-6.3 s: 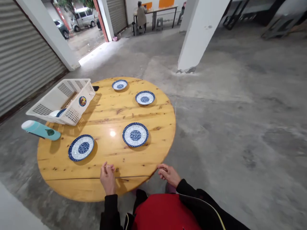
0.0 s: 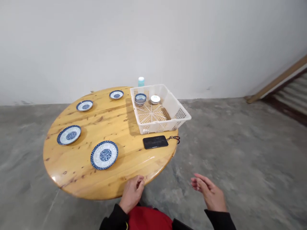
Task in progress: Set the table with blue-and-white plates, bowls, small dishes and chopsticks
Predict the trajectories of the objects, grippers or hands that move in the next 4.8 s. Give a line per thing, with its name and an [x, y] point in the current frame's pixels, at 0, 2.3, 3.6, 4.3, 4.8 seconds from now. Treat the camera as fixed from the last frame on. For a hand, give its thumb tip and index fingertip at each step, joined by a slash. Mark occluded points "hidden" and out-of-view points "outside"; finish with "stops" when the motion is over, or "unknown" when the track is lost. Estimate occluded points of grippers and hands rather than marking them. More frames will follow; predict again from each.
stack of blue-and-white bowls: [141, 100] [146, 101] [109, 128] [103, 120] [103, 119]
left hand: [143, 181]/[145, 182] [139, 154]/[138, 157] [105, 129]/[107, 129] [99, 121]/[102, 122] [98, 120]/[101, 121]
right hand: [195, 177]/[195, 175] [148, 104]/[147, 101] [113, 132]/[114, 129] [106, 123]/[107, 120] [105, 120]/[106, 120]

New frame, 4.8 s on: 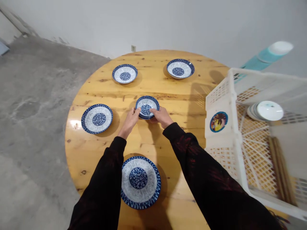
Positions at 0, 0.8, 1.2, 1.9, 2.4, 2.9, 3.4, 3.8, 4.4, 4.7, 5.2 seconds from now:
blue-and-white bowl: hidden [155, 110] [152, 168] [147, 180] [148, 180] [143, 178] stops
left hand: [140, 107]/[142, 109] [138, 117]/[141, 109] [133, 176]/[139, 163] [129, 183]/[136, 173] [114, 188]/[122, 179] [114, 193]/[120, 184] [104, 216]/[112, 202] outside outside outside outside
right hand: [149, 110]/[150, 110] [163, 115]/[162, 117] [161, 172]/[161, 174] [154, 187]/[157, 182] [154, 192]/[158, 187] [153, 192]/[159, 187] [165, 219]/[168, 206] outside outside outside outside

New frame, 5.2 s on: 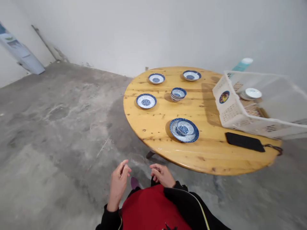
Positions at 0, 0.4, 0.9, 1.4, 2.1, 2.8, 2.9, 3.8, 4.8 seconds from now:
blue-and-white bowl: hidden hidden hidden hidden hidden [181, 86] [182, 86] [147, 94] [146, 97]
left hand: [128, 165]/[129, 162] [126, 137]/[128, 138] [129, 106]/[131, 110] [138, 91]/[140, 95] [161, 81]/[164, 84] [176, 82]/[178, 84] [175, 79]/[178, 81] [143, 89]/[147, 93] [141, 87]/[144, 90]
right hand: [152, 170]/[150, 169] [141, 147]/[140, 147] [141, 115]/[140, 116] [144, 101]/[144, 104] [175, 94]/[178, 97] unknown

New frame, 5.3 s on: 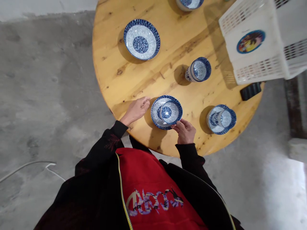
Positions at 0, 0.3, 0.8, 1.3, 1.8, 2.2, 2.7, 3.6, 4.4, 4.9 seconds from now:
left hand: [149, 103]/[152, 101] [142, 105]/[145, 103] [142, 122]/[146, 117] [155, 142]/[154, 135] [152, 157]/[150, 147] [133, 147]/[134, 138] [63, 115]/[75, 109] [77, 48]/[84, 57] [108, 29]/[111, 40] [131, 17]/[140, 25]
right hand: [177, 120]/[178, 120] [179, 127]/[180, 126] [159, 136]/[157, 134] [173, 148]/[168, 143] [169, 154]/[162, 147] [154, 145]/[150, 140] [97, 123]/[100, 120] [192, 73]/[192, 74] unknown

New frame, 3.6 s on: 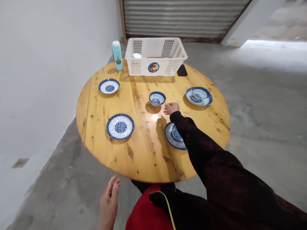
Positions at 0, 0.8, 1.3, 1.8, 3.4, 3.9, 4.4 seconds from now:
blue-and-white bowl: hidden hidden [135, 119] [121, 126] [119, 126] stops
left hand: [116, 182]/[116, 177] [115, 149]/[117, 148] [117, 131]/[121, 125] [110, 125]/[115, 128] [108, 121]/[114, 122] [97, 128]/[103, 127] [97, 138]/[103, 136]

